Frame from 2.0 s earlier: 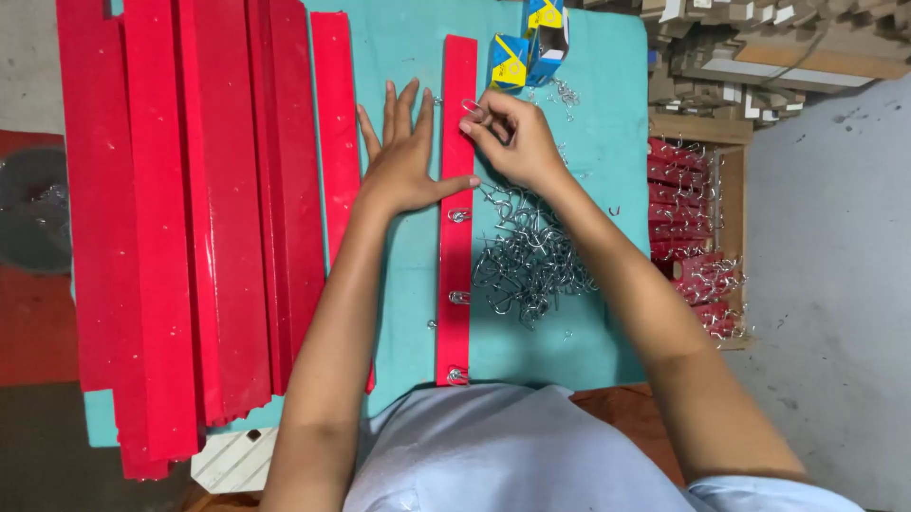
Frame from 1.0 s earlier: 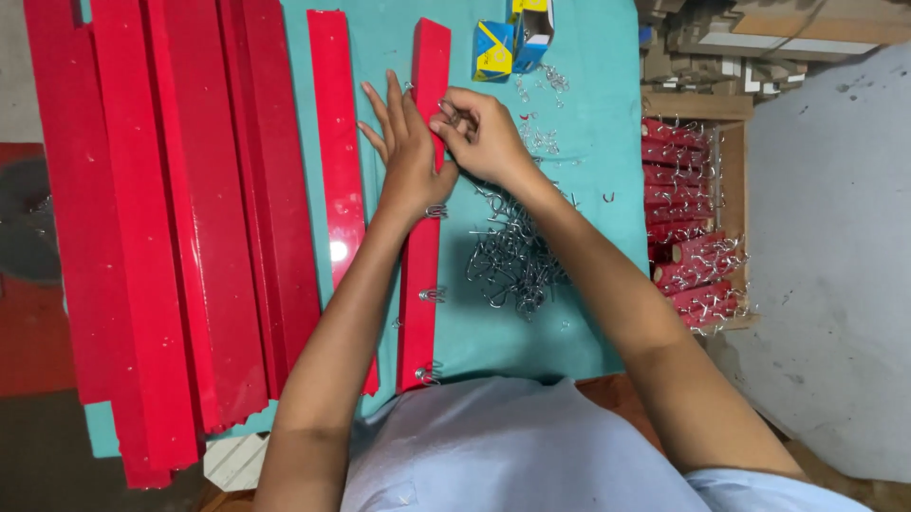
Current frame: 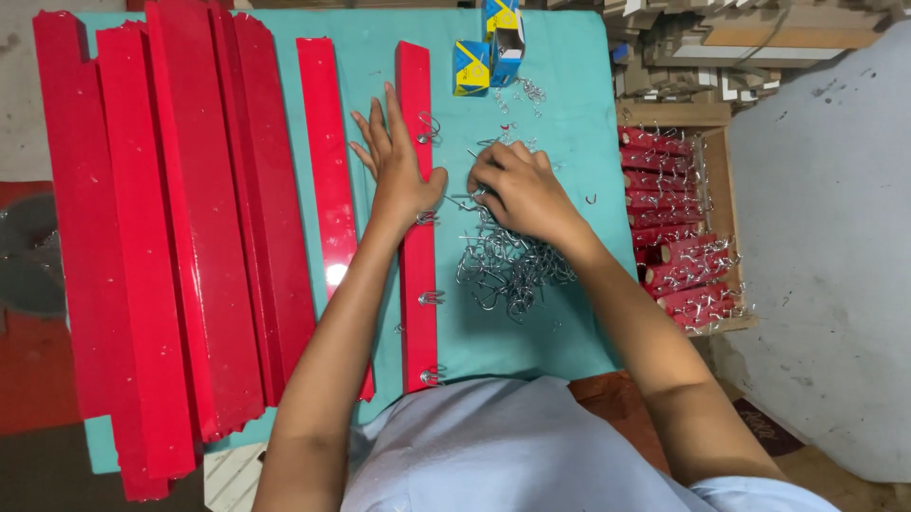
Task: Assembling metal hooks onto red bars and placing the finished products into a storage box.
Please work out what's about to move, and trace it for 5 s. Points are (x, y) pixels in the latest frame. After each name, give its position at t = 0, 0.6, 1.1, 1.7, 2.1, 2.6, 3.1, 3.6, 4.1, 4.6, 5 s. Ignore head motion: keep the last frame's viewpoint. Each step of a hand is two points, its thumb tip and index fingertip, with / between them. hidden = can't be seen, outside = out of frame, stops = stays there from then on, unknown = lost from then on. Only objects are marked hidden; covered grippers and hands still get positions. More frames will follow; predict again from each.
metal hook: (475, 193) (450, 80) (433, 65) (437, 67) (435, 67) (403, 52) (412, 55) (420, 58) stops
right hand: (485, 199)/(474, 189) (449, 81)/(448, 79) (446, 58)/(443, 61) (448, 60)/(443, 63) (449, 59)/(444, 64) (421, 74)/(422, 72) (415, 74)/(416, 62) (422, 73)/(426, 46) (401, 38)/(403, 28) (412, 27)/(397, 4) (438, 87)/(407, 45)

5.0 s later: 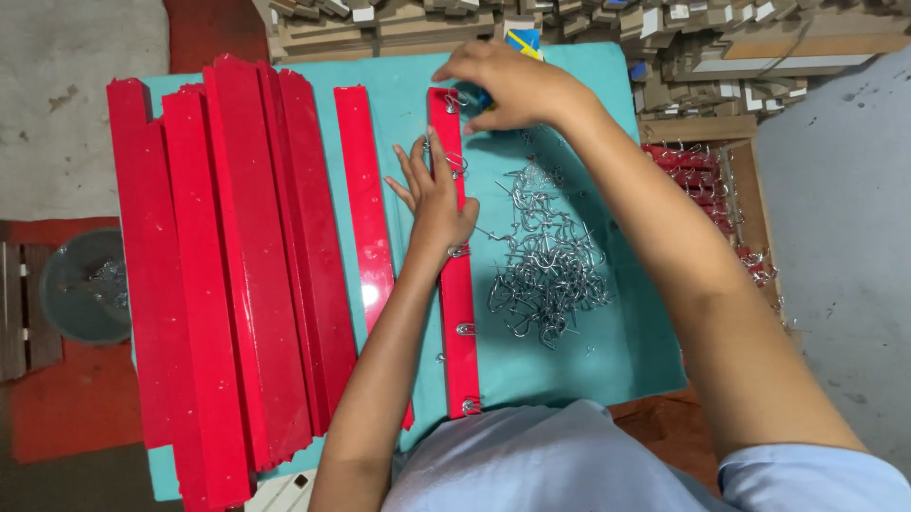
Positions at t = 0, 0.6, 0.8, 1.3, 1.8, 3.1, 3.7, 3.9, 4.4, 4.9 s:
red bar with hooks: (454, 253) (455, 256) (454, 228) (794, 237) (855, 261) (768, 244) (777, 249) (784, 253) (796, 252) (746, 259)
metal hook: (455, 165) (450, 165) (443, 145) outside hidden hidden hidden hidden hidden hidden
metal hook: (454, 102) (459, 103) (456, 67) hidden hidden hidden hidden hidden hidden hidden
left hand: (471, 205)/(432, 133) (466, 204)/(431, 136) (463, 182)/(427, 105) (836, 122)/(909, 17) (733, 297)/(750, 240) (682, 261)/(678, 243) (678, 272)/(719, 244) (685, 298)/(736, 249) (695, 294)/(760, 247) (711, 312)/(732, 278)
right hand: (470, 122)/(441, 86) (438, 124)/(442, 66) (493, 172)/(500, 127) (691, 301)/(714, 226) (785, 257)/(808, 264) (829, 279)/(825, 263) (723, 248)/(727, 241) (734, 252)/(716, 257) (745, 252)/(749, 246) (742, 292)/(738, 283)

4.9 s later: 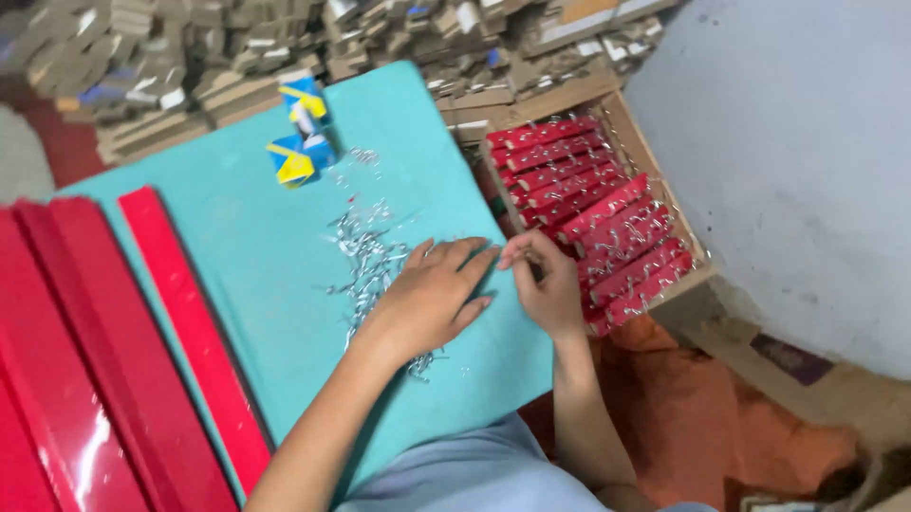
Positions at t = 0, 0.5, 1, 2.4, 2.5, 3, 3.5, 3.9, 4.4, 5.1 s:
red bar: (199, 344) (186, 394) (208, 386) (223, 365) (224, 364) (220, 365) (213, 370) (224, 364) (259, 337) (262, 335)
small screw eye: hidden hidden hidden hidden hidden hidden hidden hidden (287, 196) (180, 254)
left hand: (485, 304)/(493, 254) (255, 421)/(193, 392) (271, 415)/(193, 400) (241, 422)/(189, 398) (243, 419)/(191, 397) (243, 414)/(206, 390) (247, 413)/(215, 391) (259, 411)/(214, 379) (188, 307)/(140, 282) (175, 288)/(118, 265)
right hand: (515, 258)/(502, 255) (263, 454)/(240, 451) (268, 418)/(240, 387) (271, 423)/(246, 373) (274, 417)/(249, 371) (282, 406)/(250, 374) (261, 431)/(231, 387) (260, 390)/(223, 358) (297, 200)/(287, 194) (176, 252)/(158, 236)

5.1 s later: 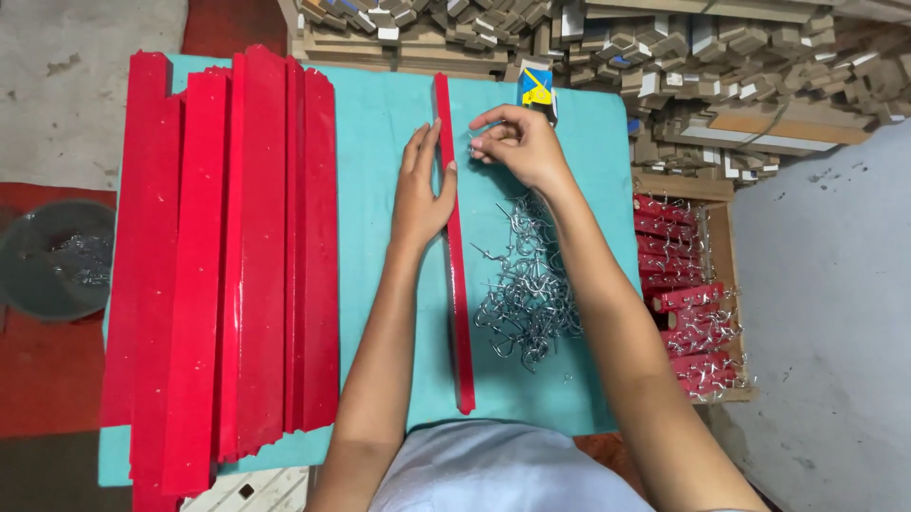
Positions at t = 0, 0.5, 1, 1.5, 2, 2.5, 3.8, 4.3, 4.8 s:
small screw eye: (473, 146) (465, 132) (452, 124) (448, 128) (448, 131) (448, 125) (451, 130) (446, 128) (453, 126)
left hand: (450, 166)/(438, 120) (453, 164)/(440, 117) (454, 161)/(439, 116) (454, 160)/(441, 120) (446, 144)/(446, 128) stops
right hand: (473, 143)/(471, 122) (468, 138)/(461, 122) (464, 128)/(462, 129) (459, 129)/(456, 129) (449, 126)/(446, 124) (450, 122)/(456, 119) (449, 130)/(462, 125) (461, 129)/(454, 124) (466, 143)/(459, 114)

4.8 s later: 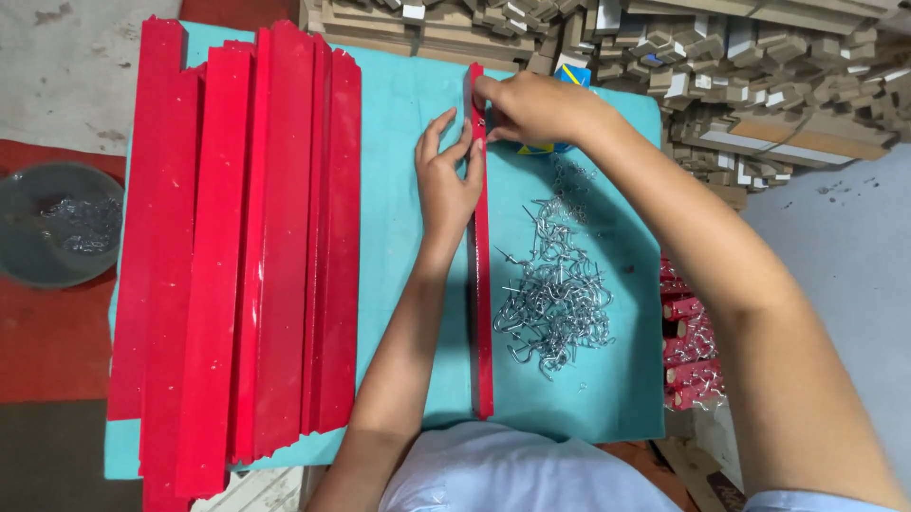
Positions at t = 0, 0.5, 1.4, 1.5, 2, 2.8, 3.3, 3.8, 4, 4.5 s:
right hand: (492, 141)/(488, 110) (502, 118)/(497, 121) (475, 123)/(489, 134) (477, 118)/(490, 135) (495, 122)/(473, 118) (481, 126)/(487, 131) (491, 123)/(485, 114) (474, 117)/(497, 132) (486, 132)/(478, 105) (479, 115)/(497, 133)

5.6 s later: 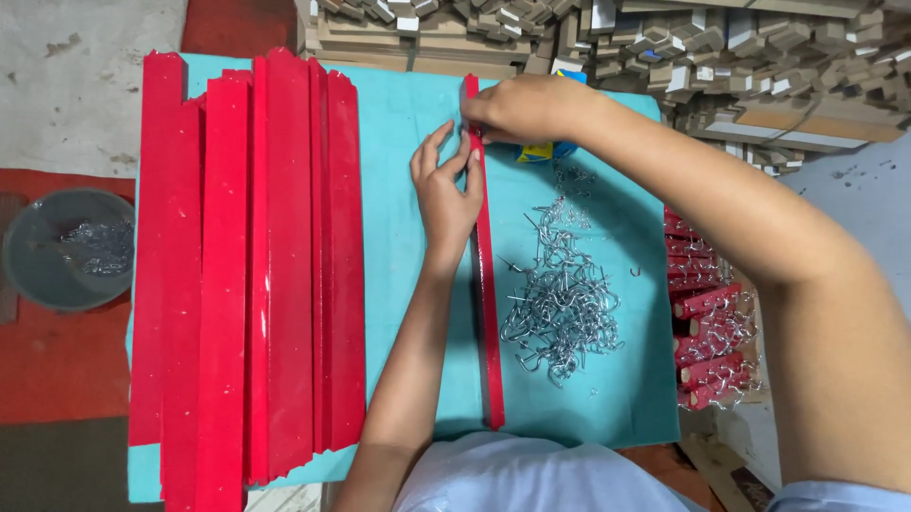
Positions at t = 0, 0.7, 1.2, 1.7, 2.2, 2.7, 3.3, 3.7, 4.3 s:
left hand: (471, 156)/(472, 134) (471, 157)/(472, 137) (472, 154)/(472, 133) (471, 154)/(473, 142) (475, 153)/(472, 133) (475, 156)/(471, 139) (474, 155)/(472, 132) (469, 154)/(464, 132) (504, 276)/(468, 226)
right hand: (485, 138)/(482, 122) (484, 139)/(480, 117) (477, 127)/(489, 145) (495, 129)/(472, 126) (477, 128)/(493, 149) (486, 128)/(484, 130) (477, 125)/(481, 144) (491, 196)/(483, 169) (516, 209)/(519, 205)

